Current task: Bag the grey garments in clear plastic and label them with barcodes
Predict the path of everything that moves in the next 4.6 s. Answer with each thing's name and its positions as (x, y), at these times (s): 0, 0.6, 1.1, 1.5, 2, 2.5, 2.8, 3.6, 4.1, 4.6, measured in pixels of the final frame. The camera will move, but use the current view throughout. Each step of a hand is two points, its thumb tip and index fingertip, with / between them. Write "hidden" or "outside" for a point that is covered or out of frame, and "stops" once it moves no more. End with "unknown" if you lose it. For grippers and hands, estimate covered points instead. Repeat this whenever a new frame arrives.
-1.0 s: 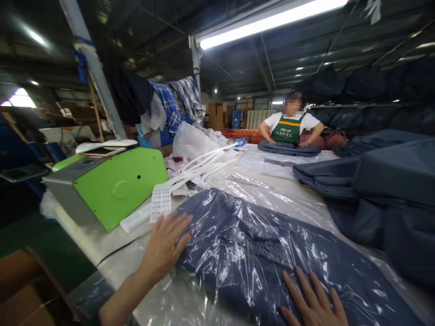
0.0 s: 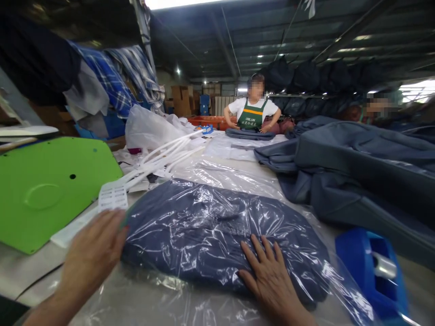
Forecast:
clear plastic bag with folded grey garment: (221, 240) (221, 240) (221, 240) (205, 273) (200, 269) (194, 272) (211, 241) (215, 234) (205, 236) (208, 231)
left hand: (141, 239)/(145, 215) (195, 259)/(204, 239) (197, 278)/(201, 237) (198, 277)/(202, 236) (199, 279)/(202, 236) (199, 279)/(202, 237) (198, 276)/(202, 238) (207, 245)/(206, 239) (246, 253)/(255, 250) (254, 257)/(260, 246)
right hand: (238, 271)/(240, 244) (329, 308)/(336, 279) outside outside outside outside (262, 242)/(266, 253) (253, 239)/(254, 243) (287, 252)/(276, 249) (303, 245)/(304, 248)

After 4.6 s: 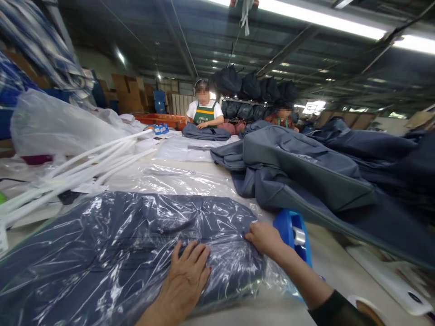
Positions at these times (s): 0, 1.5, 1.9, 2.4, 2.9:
clear plastic bag with folded grey garment: (143, 255) (171, 238) (175, 238) (176, 240) (136, 259)
left hand: (205, 263)/(211, 249) (201, 273)/(217, 266) (202, 272)/(217, 266) (203, 273)/(216, 263) (211, 271)/(217, 251)
right hand: (249, 236)/(250, 237) (322, 292)/(317, 294) (331, 296)/(324, 303) (315, 297)/(310, 306) unknown

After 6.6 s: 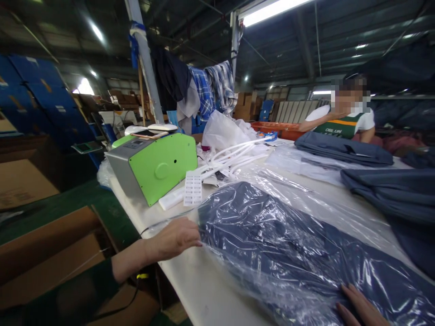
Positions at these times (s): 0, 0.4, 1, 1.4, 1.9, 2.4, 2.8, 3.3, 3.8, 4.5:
clear plastic bag with folded grey garment: (292, 258) (305, 265) (306, 268) (305, 267) (306, 269) (312, 273) (313, 273) (299, 264) (290, 258) (286, 249)
left hand: (204, 244)/(196, 247) (201, 233)/(206, 240) (195, 251)/(196, 246) (191, 262)/(193, 256) (200, 249)/(197, 245) (215, 223)/(207, 228) (223, 221)/(216, 221) (229, 219)/(215, 219) (226, 217)/(215, 219) (223, 219)/(215, 221)

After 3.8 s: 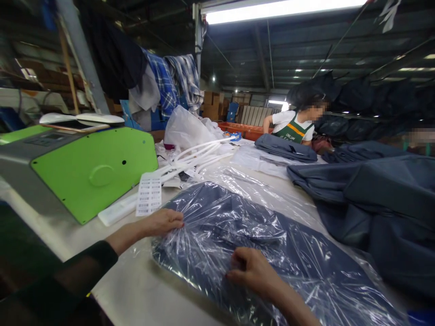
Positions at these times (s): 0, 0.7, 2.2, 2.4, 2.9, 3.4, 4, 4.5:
clear plastic bag with folded grey garment: (248, 254) (245, 245) (230, 229) (231, 228) (234, 230) (254, 254) (244, 254) (251, 258)
left hand: (186, 223)/(174, 228) (183, 226)/(175, 230) (127, 233)/(139, 231) (141, 200)/(142, 216) (149, 196)/(145, 202) (187, 240)/(185, 228) (200, 232)/(191, 232) (197, 234)/(191, 231)
right hand: (233, 279)/(236, 272) (218, 227)/(224, 240) (211, 240)/(214, 250) (211, 239)/(214, 250) (213, 236)/(216, 248) (212, 234)/(212, 247) (233, 250)/(238, 255) (237, 247)/(238, 252)

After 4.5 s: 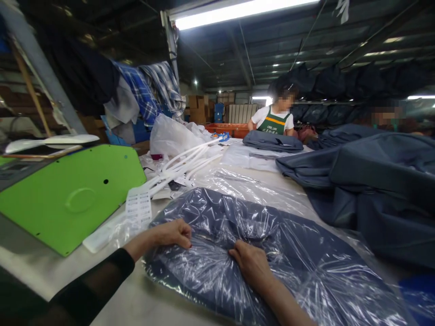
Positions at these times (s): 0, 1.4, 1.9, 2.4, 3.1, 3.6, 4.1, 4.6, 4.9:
clear plastic bag with folded grey garment: (248, 258) hidden hidden (251, 260) (225, 242) (210, 239) (221, 241) (232, 243) (236, 246)
strip of clear tape: hidden outside hidden hidden (186, 233) (190, 227) (193, 227) hidden hidden
right hand: (234, 249)/(235, 254) outside unknown

